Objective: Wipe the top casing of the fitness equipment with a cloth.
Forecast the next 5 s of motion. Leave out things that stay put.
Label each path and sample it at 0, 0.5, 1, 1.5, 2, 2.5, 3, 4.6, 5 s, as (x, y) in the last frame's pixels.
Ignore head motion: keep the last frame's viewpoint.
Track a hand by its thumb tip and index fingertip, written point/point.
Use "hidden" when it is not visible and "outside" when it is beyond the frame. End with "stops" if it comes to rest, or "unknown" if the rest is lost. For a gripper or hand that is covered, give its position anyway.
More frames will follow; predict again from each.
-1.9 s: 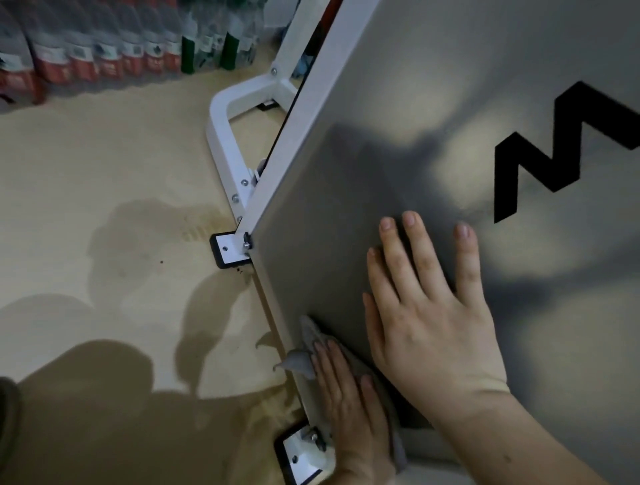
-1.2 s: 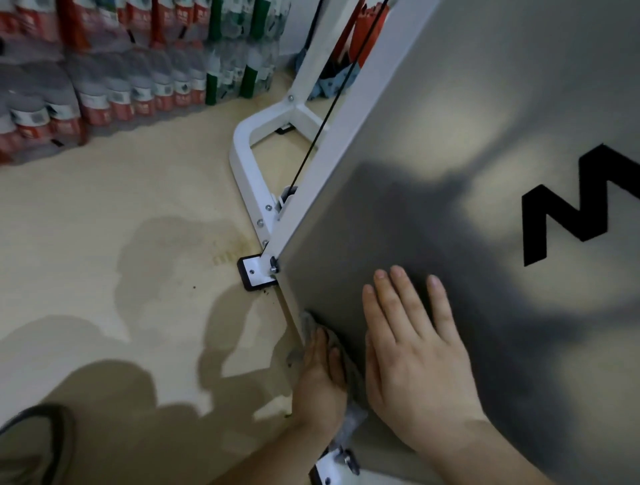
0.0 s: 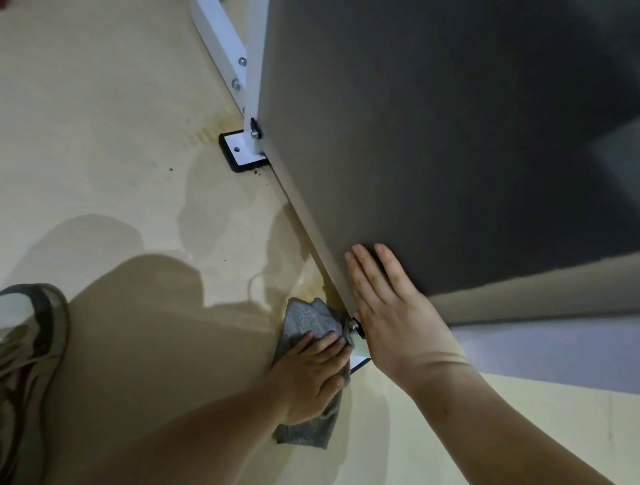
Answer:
gray cleaning cloth: (312, 355) (302, 339) (295, 314) (221, 163) (240, 142) (236, 139) (245, 145) hidden outside
left hand: (343, 375)/(351, 343) (312, 364)/(333, 330) (298, 305)/(303, 283) (199, 146)/(225, 149) (237, 150)/(245, 151) (234, 142)/(237, 139) (236, 144)/(248, 144) unknown
right hand: (352, 310)/(358, 256) (331, 316)/(350, 252) (313, 303)/(341, 265) (267, 171)/(288, 138) (237, 127)/(260, 99) (240, 129)/(257, 92) (230, 128)/(259, 102) outside unknown

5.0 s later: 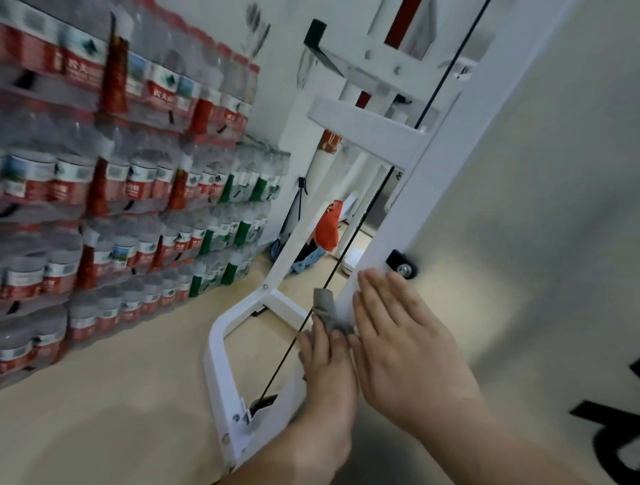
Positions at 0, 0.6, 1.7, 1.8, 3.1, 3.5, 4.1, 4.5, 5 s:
gray cleaning cloth: (328, 312) (302, 345) (381, 206) (396, 165) hidden outside outside outside outside
left hand: (343, 325)/(326, 301) (300, 350)/(287, 338) (401, 210)/(369, 194) (414, 166)/(378, 152) unknown
right hand: (354, 339)/(369, 296) (363, 260)/(395, 205) (464, 43)/(476, 51) outside outside outside outside outside outside

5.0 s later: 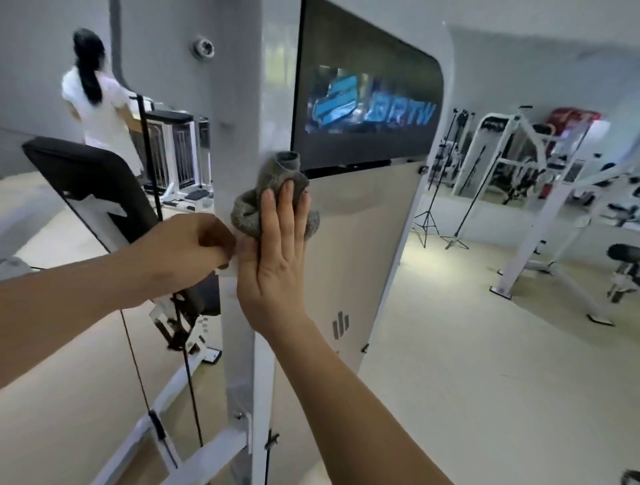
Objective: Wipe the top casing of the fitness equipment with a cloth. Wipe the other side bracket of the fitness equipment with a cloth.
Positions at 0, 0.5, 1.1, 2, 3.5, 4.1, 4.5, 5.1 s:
gray cleaning cloth: (275, 198) (282, 172) (273, 158) (276, 262) (267, 379) (215, 327) (224, 370) (235, 417)
left hand: (232, 256)/(238, 251) (235, 251)/(234, 250) (219, 235)/(228, 231) (217, 305)/(232, 297) (241, 361)/(247, 367) (198, 333)/(205, 309) unknown
right hand: (253, 234)/(275, 195) (262, 203)/(292, 166) (255, 195)/(280, 155) (256, 287)/(285, 256) (266, 394)/(260, 386) (265, 343)/(263, 333) (280, 372)/(271, 381) (249, 431)/(260, 455)

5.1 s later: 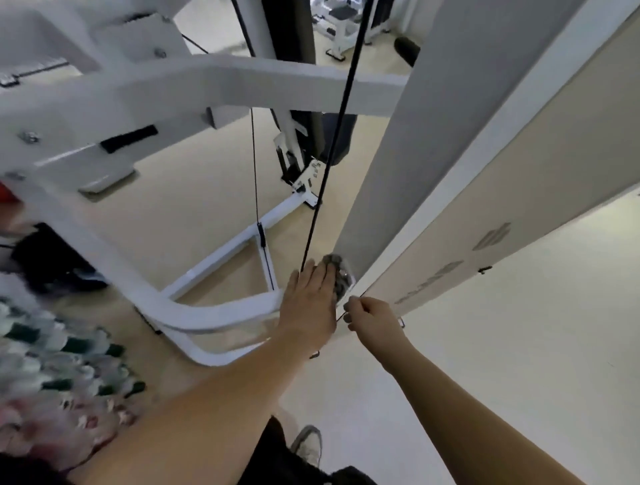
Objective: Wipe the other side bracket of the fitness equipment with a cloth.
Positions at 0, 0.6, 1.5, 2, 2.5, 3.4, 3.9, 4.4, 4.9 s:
gray cleaning cloth: (337, 275) (266, 278) (141, 284) (107, 256) (64, 239) (59, 219) (126, 278) (192, 311) (233, 334)
left hand: (330, 299)/(327, 260) (264, 315)/(270, 285) (156, 307)/(124, 280) (126, 278)/(97, 245) (87, 231)/(68, 218) (71, 220)/(42, 210) (137, 281)/(99, 272) (204, 306)/(153, 332) (234, 329)/(247, 328)
right hand: (351, 297)/(351, 319) (275, 293)/(263, 280) (163, 267)/(163, 262) (108, 243)/(103, 250) outside (7, 164)/outside (108, 243)/(93, 225) (213, 271)/(207, 280) (245, 263)/(237, 282)

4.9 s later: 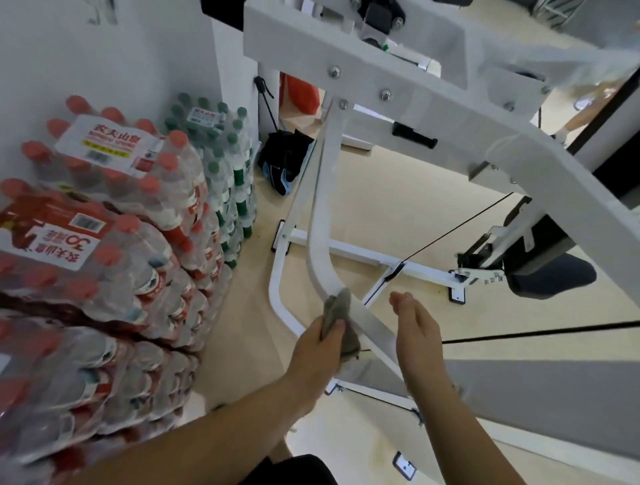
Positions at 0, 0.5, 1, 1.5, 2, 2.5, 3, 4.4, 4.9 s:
gray cleaning cloth: (340, 320) (371, 225) (320, 160) (316, 154) (320, 175) (321, 153) (315, 232) (252, 143) outside
left hand: (346, 319)/(350, 328) (302, 238)/(309, 221) (298, 171)/(289, 164) (296, 167)/(286, 159) (294, 175)/(281, 164) (294, 174)/(283, 161) (296, 224)/(290, 219) (254, 135)/(258, 143) (228, 8)/outside
right hand: (407, 292)/(384, 295) (376, 215)/(383, 213) (322, 161)/(339, 149) (318, 148)/(324, 147) (315, 183)/(338, 155) (314, 156)/(322, 136) (302, 246)/(322, 210) (291, 111)/(289, 87) (292, 5)/(290, 9)

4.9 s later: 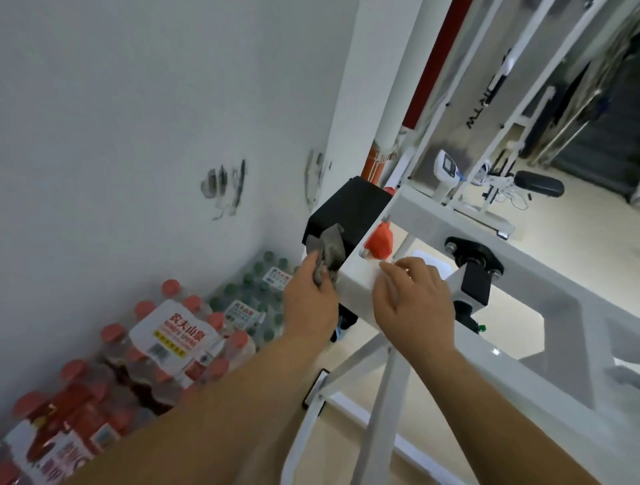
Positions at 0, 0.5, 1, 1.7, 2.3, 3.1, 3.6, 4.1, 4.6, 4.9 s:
gray cleaning cloth: (326, 252) (330, 267) (379, 309) (396, 280) (479, 353) (619, 465) (544, 432) (523, 431) (545, 422) (570, 430)
left hand: (323, 268)/(323, 251) (353, 269)/(316, 274) (426, 314)/(386, 289) (386, 275)/(393, 263) (445, 360)/(469, 324) (606, 409)/(607, 409) (542, 364)/(565, 356) (513, 338)/(543, 320) (511, 326)/(541, 319) (599, 384)/(639, 386)
right hand: (385, 281)/(383, 273) (414, 273)/(393, 270) (465, 295)/(420, 307) (466, 274)/(429, 308) (522, 338)/(504, 335) outside (582, 439)/(579, 453) (557, 440)/(541, 435) (548, 393)/(567, 452) (525, 380)/(584, 430)

